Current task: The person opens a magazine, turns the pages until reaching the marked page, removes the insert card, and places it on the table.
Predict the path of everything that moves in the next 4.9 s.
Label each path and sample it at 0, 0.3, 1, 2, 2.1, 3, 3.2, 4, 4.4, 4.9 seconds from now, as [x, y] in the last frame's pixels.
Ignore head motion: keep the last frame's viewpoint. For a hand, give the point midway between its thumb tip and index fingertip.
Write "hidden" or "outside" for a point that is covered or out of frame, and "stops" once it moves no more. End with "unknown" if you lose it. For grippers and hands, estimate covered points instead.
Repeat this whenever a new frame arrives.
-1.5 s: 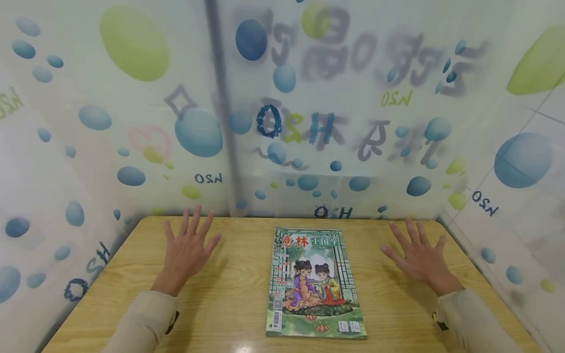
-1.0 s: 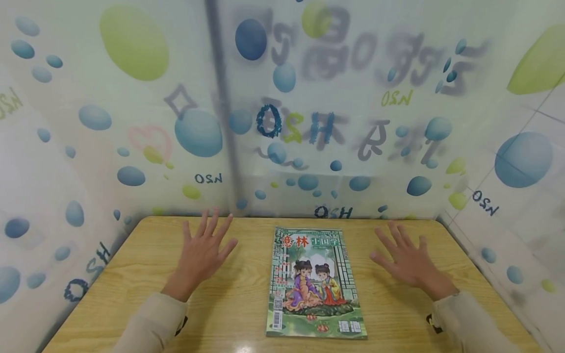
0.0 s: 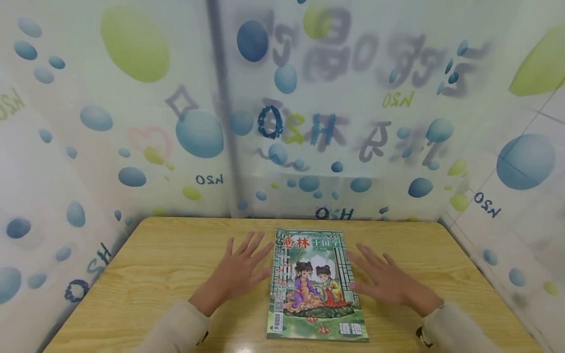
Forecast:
left hand: [266, 256] [277, 266] [291, 292] [292, 295] [292, 296] [309, 321] [309, 319] [319, 316] [306, 306] [292, 283]
right hand: [345, 266] [340, 275] [337, 304] [338, 307] [338, 307] [338, 301] [338, 298] [344, 270] [348, 257] [341, 289]

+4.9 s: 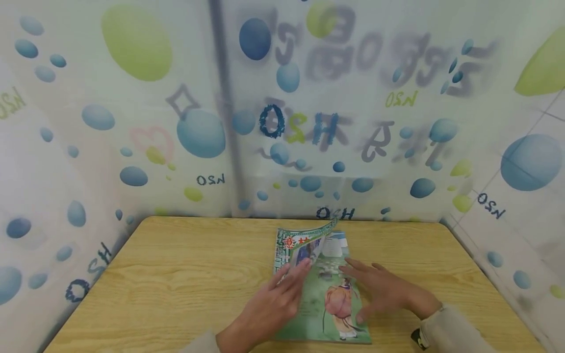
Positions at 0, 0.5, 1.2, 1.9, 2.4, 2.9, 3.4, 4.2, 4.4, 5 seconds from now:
illustrated magazine: [314, 282] [305, 280] [297, 279] [293, 281] stops
left hand: [294, 284] [284, 288] [281, 296] [283, 293] [281, 290] [280, 289] [280, 291] [287, 305] [286, 304] [291, 294]
right hand: [343, 290] [342, 303] [342, 303] unknown

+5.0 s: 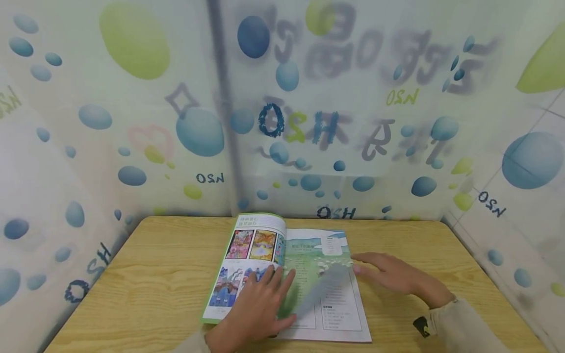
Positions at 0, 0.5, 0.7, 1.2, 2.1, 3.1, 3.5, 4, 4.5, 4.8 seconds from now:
left hand: [292, 294] [295, 296] [295, 299] [290, 304] [283, 300] [277, 297] [276, 297] [276, 297] [281, 299] [285, 303]
right hand: [349, 263] [343, 290] [339, 300] [338, 306] [339, 306] unknown

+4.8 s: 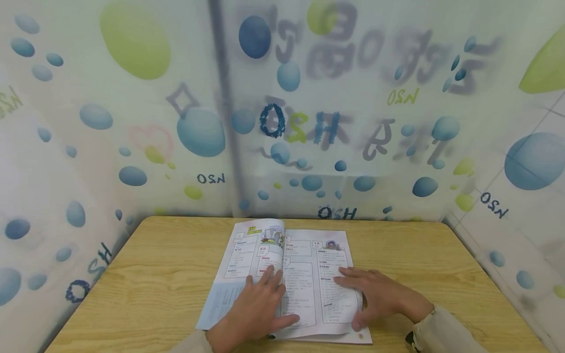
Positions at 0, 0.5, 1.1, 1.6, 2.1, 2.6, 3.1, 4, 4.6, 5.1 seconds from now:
left hand: [286, 304] [287, 311] [284, 305] [285, 303] [299, 300] [294, 304] [287, 309] [282, 299] stops
right hand: [336, 301] [335, 286] [339, 275] [347, 264] [350, 271] [342, 306] [341, 308] unknown

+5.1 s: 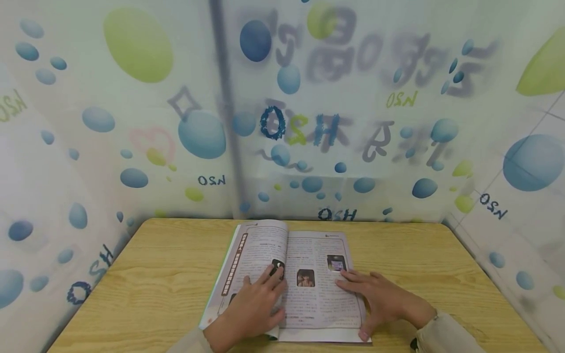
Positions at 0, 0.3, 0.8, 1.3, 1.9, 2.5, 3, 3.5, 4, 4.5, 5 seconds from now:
left hand: [281, 295] [281, 295] [281, 295] [288, 300] [286, 300] [289, 287] [297, 299] [292, 306] [285, 307] [283, 304] [281, 299]
right hand: [342, 309] [341, 307] [336, 296] [327, 279] [330, 269] [346, 269] [338, 305] stops

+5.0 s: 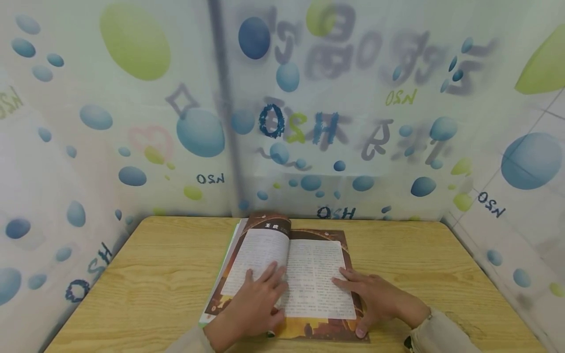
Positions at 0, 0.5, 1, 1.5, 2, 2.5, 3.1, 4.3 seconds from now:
left hand: [280, 297] [278, 295] [277, 294] [277, 295] [283, 297] [285, 304] [284, 298] [291, 304]
right hand: [338, 306] [338, 305] [337, 304] [335, 301] [333, 290] [329, 276] [341, 268] [340, 306]

